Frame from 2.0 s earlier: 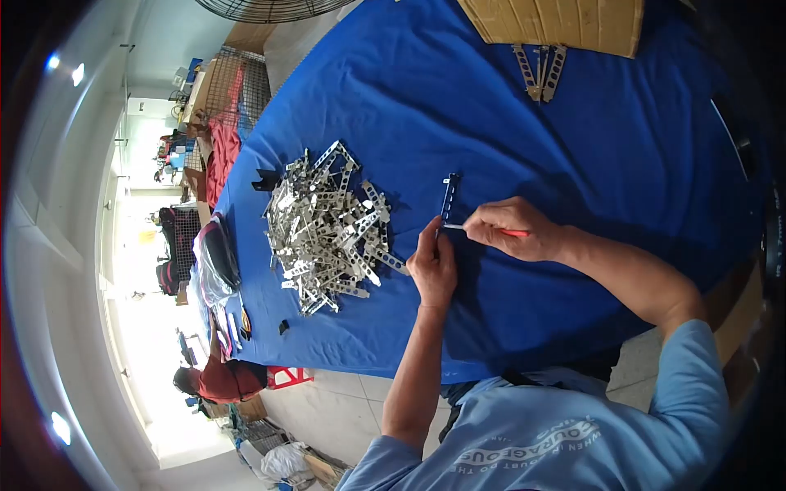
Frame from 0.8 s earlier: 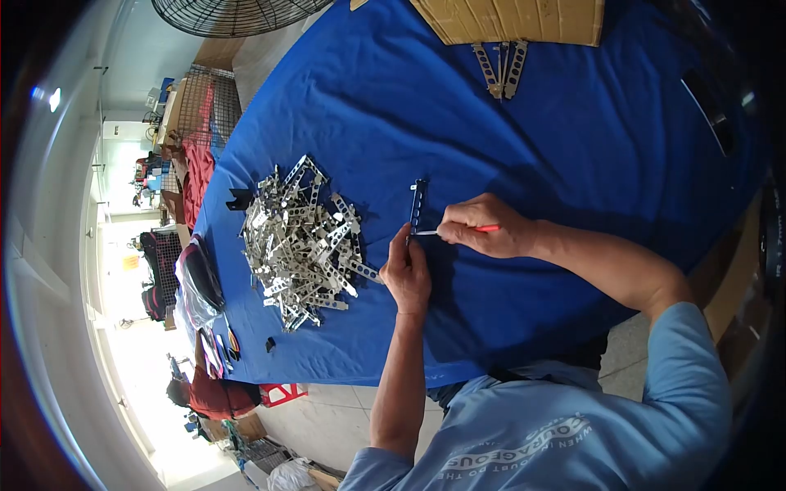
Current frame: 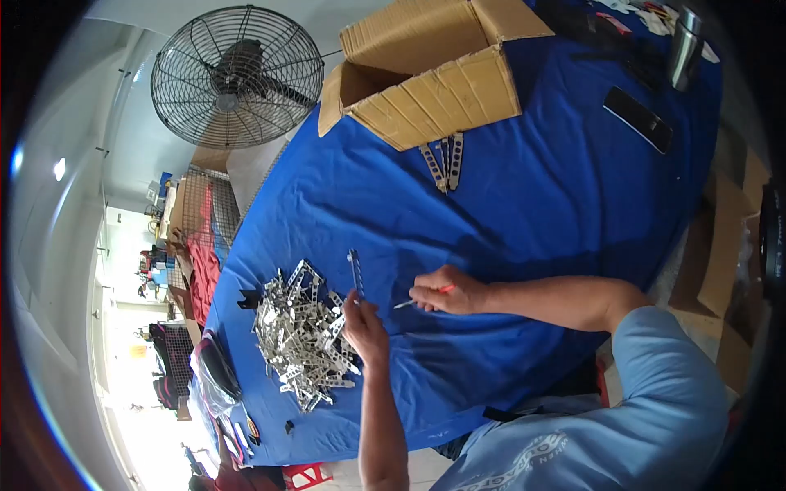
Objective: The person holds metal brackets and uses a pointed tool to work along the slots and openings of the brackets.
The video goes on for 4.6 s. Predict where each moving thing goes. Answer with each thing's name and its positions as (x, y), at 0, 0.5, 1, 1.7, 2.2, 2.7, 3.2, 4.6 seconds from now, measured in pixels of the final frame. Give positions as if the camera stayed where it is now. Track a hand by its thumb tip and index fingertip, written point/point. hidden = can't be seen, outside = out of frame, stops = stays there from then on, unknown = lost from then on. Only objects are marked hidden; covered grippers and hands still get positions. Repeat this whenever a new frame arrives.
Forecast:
red-handled pointed tool: (425, 297) (425, 305) (424, 304) (422, 299) (428, 282) (425, 283) (426, 281) (421, 291)
perforated metal bracket: (357, 279) (432, 167) stops
perforated metal bracket: hidden hidden hidden (330, 303) (391, 299) (387, 300) (396, 311) (394, 308)
left hand: (363, 301)/(359, 289) (433, 186)/(424, 170) (343, 302)/(335, 293) (325, 317)/(323, 311) (373, 314)/(377, 305) (372, 315)/(376, 311) (395, 332)/(389, 320) (392, 329)/(387, 316)
right hand: (413, 295)/(422, 304) (413, 310)/(431, 307) (411, 301)/(427, 307) (411, 291)/(423, 302) (416, 269)/(424, 285) (414, 274)/(423, 288) (413, 272)/(425, 286) (408, 287)/(416, 294)

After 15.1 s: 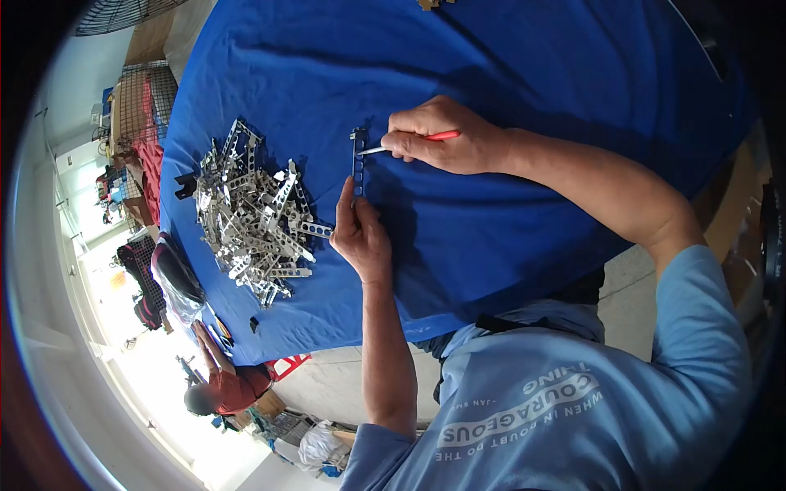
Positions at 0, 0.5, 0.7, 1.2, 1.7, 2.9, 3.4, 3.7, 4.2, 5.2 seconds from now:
red-handled pointed tool: (410, 144) (409, 141) (408, 147) (404, 150) (409, 145) (408, 144) (403, 151) (405, 151) (412, 140) (404, 160)
right hand: (387, 150)/(404, 155) (384, 147)/(401, 155) (385, 148)/(404, 155) (386, 158)/(397, 160) (388, 154)/(402, 156) (385, 148)/(400, 154) (384, 158)/(400, 160) (385, 158)/(397, 159) (385, 140)/(402, 153) (386, 168)/(398, 169)

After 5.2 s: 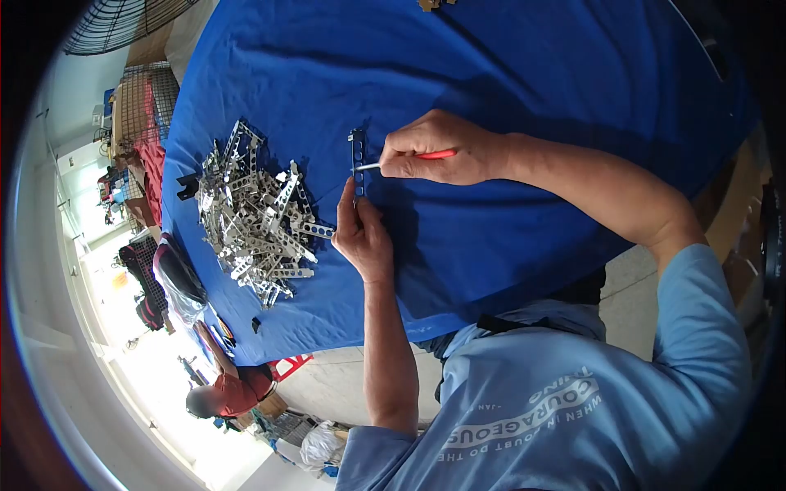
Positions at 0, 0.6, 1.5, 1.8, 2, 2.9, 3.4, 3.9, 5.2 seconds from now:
perforated metal bracket: (359, 166) (358, 166) (358, 165) (359, 165) (357, 167) (358, 167) (358, 167) (360, 165) (360, 147)
right hand: (387, 170)/(399, 171) (384, 170)/(397, 171) (391, 168)/(402, 166) (388, 167)/(398, 167) (383, 170)/(394, 170) (391, 167)/(404, 166) (386, 165)/(402, 167) (384, 168)/(400, 171) (387, 153)/(404, 153)

